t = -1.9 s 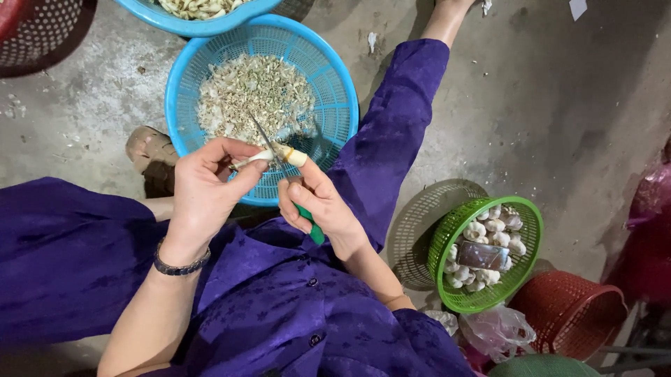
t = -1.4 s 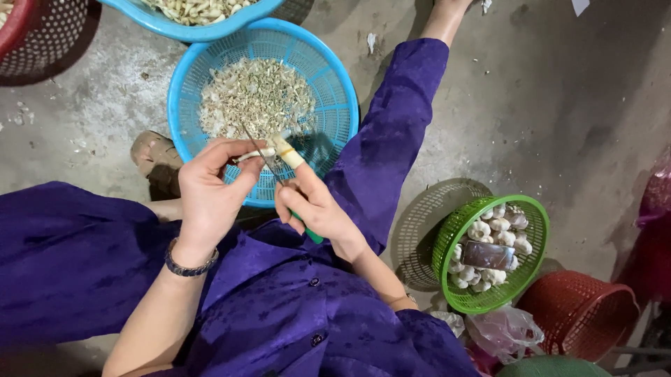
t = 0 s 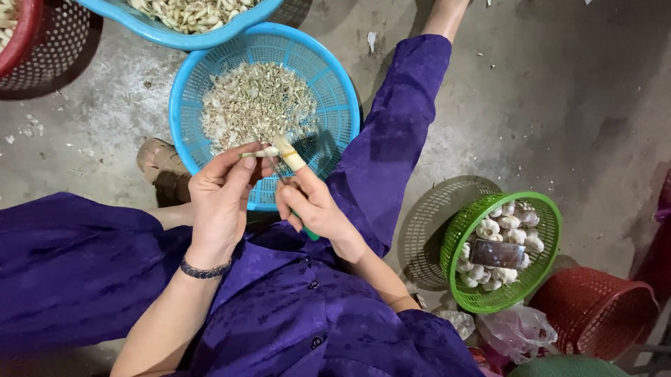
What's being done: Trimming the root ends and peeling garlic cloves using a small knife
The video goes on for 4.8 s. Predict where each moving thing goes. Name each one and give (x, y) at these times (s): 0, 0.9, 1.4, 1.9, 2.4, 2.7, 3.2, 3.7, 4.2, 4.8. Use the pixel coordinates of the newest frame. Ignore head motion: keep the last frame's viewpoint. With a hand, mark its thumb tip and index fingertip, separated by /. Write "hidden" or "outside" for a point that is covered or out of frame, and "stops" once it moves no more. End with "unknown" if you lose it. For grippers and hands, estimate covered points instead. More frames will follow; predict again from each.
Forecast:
small knife with green handle: (285, 186) (276, 181) (285, 180) (272, 174) (289, 160) (294, 147) (305, 149) (307, 187) (309, 185) (293, 191)
white garlic clove: hidden hidden hidden hidden hidden hidden outside (258, 151) (233, 159) (267, 170)
left hand: (252, 160)/(253, 146) (255, 159)/(251, 138) (249, 149)/(250, 133) (250, 158)/(252, 158) outside outside outside (267, 153)/(267, 145) (248, 157)/(245, 153) (267, 160)/(263, 148)
right hand: (285, 189)/(281, 142) (279, 192)/(279, 141) (285, 183)/(276, 148) (274, 184)/(266, 145) (286, 145)/(288, 113) (290, 143)/(283, 124) (306, 140)/(300, 118) (307, 177)/(302, 138) (311, 189)/(306, 151) (298, 203)/(295, 161)

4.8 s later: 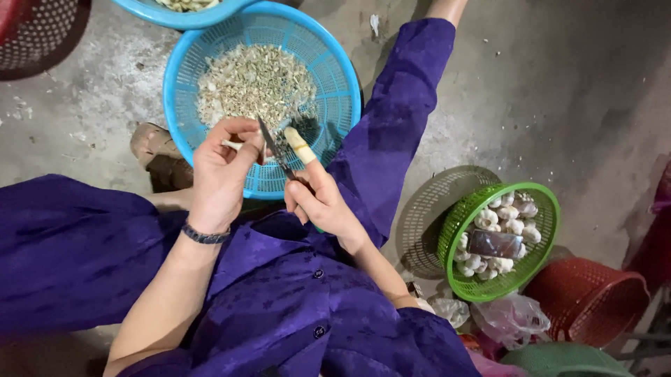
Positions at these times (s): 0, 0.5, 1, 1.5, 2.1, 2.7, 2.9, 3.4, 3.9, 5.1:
small knife with green handle: (288, 172) (288, 171) (288, 172) (286, 172) (294, 171) (286, 174) (286, 171) (306, 165) (303, 168) (286, 172)
white garlic clove: (261, 150) (265, 155) (265, 157) (273, 149) (279, 147) (275, 143) (277, 141) (278, 143) (278, 144) (265, 141)
white garlic clove: hidden (233, 154) (235, 157) (239, 157) (237, 161) (229, 163) (232, 165) (233, 168) (237, 169) (232, 161)
left hand: (261, 140)/(257, 127) (265, 155)/(263, 146) (262, 161)/(264, 150) (265, 155)/(272, 144) (271, 153)/(273, 141) (272, 150)/(269, 133) (270, 151)/(269, 135) (264, 153)/(267, 134) (271, 154)/(271, 136) (269, 148)/(260, 133)
right hand: (293, 184)/(290, 140) (289, 183)/(284, 143) (288, 185)/(283, 145) (290, 186)/(288, 139) (299, 182)/(297, 140) (289, 184)/(289, 139) (290, 183)/(292, 136) (310, 169)/(302, 134) (307, 172)/(298, 134) (289, 179)/(281, 140)

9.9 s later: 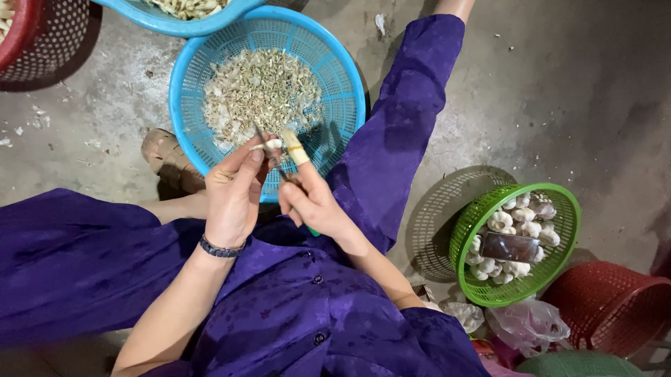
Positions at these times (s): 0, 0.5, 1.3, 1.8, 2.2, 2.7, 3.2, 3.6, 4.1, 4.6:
small knife with green handle: (282, 176) (294, 171) (278, 177) (299, 173) (296, 180) (297, 181) (285, 179) (282, 166) (280, 184) (293, 186)
white garlic clove: (270, 145) (270, 149) (267, 157) (275, 157) (267, 158) (262, 162) hidden hidden hidden hidden
white garlic clove: hidden hidden (239, 171) (232, 180) (233, 174) (228, 176) (232, 167) (235, 158) (239, 146) (255, 158)
left hand: (260, 153)/(260, 135) (259, 157)/(259, 139) (266, 163)/(263, 153) (237, 159)/(258, 145) (267, 168)/(263, 150) (259, 170)/(260, 158) (263, 166)/(262, 162) (46, 119)/outside (200, 140)/(225, 100) (264, 164)/(258, 142)
right hand: (286, 187)/(287, 140) (297, 176)/(288, 141) (286, 190)/(280, 147) (303, 176)/(293, 141) (296, 185)/(287, 146) (295, 185)/(284, 145) (289, 182)/(281, 146) (282, 170)/(279, 130) (275, 190)/(264, 147) (292, 193)/(286, 142)

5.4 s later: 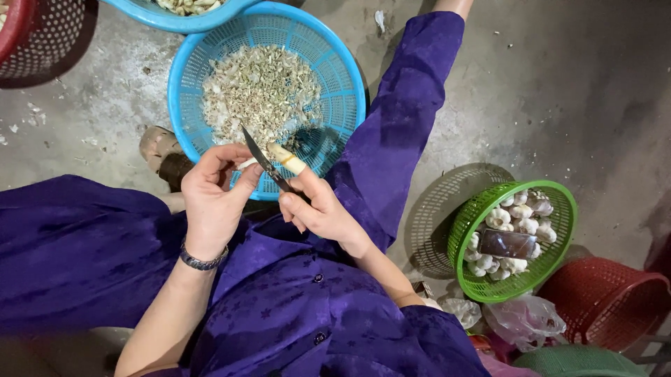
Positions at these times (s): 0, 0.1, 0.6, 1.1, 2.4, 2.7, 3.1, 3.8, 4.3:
white garlic clove: (248, 163) (249, 163) (249, 165) (257, 169) (268, 157) (266, 157) stops
left hand: (267, 166)/(254, 154) (267, 167)/(254, 154) (265, 168)/(253, 155) (269, 175)/(260, 162) (262, 173)/(266, 151) (258, 170)/(260, 150) (257, 168)/(258, 149) (261, 169)/(254, 150) (253, 160)/(248, 145)
right hand: (284, 196)/(275, 151) (285, 195)/(276, 151) (285, 197)/(276, 153) (289, 191)/(280, 151) (283, 194)/(279, 151) (293, 184)/(283, 145) (294, 189)/(282, 151) (288, 191)/(280, 145) (287, 194)/(277, 146)

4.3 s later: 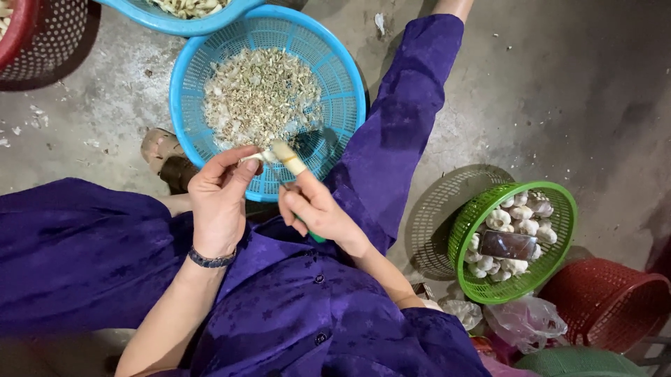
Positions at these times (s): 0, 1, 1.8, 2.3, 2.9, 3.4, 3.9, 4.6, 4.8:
small knife with green handle: (283, 186) (296, 167) (297, 153) (313, 146) (338, 145) (332, 135) (326, 140) (331, 140) (328, 150)
left hand: (255, 161)/(250, 146) (252, 151)/(254, 137) (183, 84)/(174, 101) outside outside outside outside outside outside
right hand: (288, 195)/(279, 148) (299, 171)/(289, 135) (293, 139)/(289, 112) (313, 134)/(310, 107) (338, 134)/(335, 112) (331, 130)/(331, 107) (327, 133)/(326, 116) (328, 134)/(322, 115) (328, 142)/(322, 123)

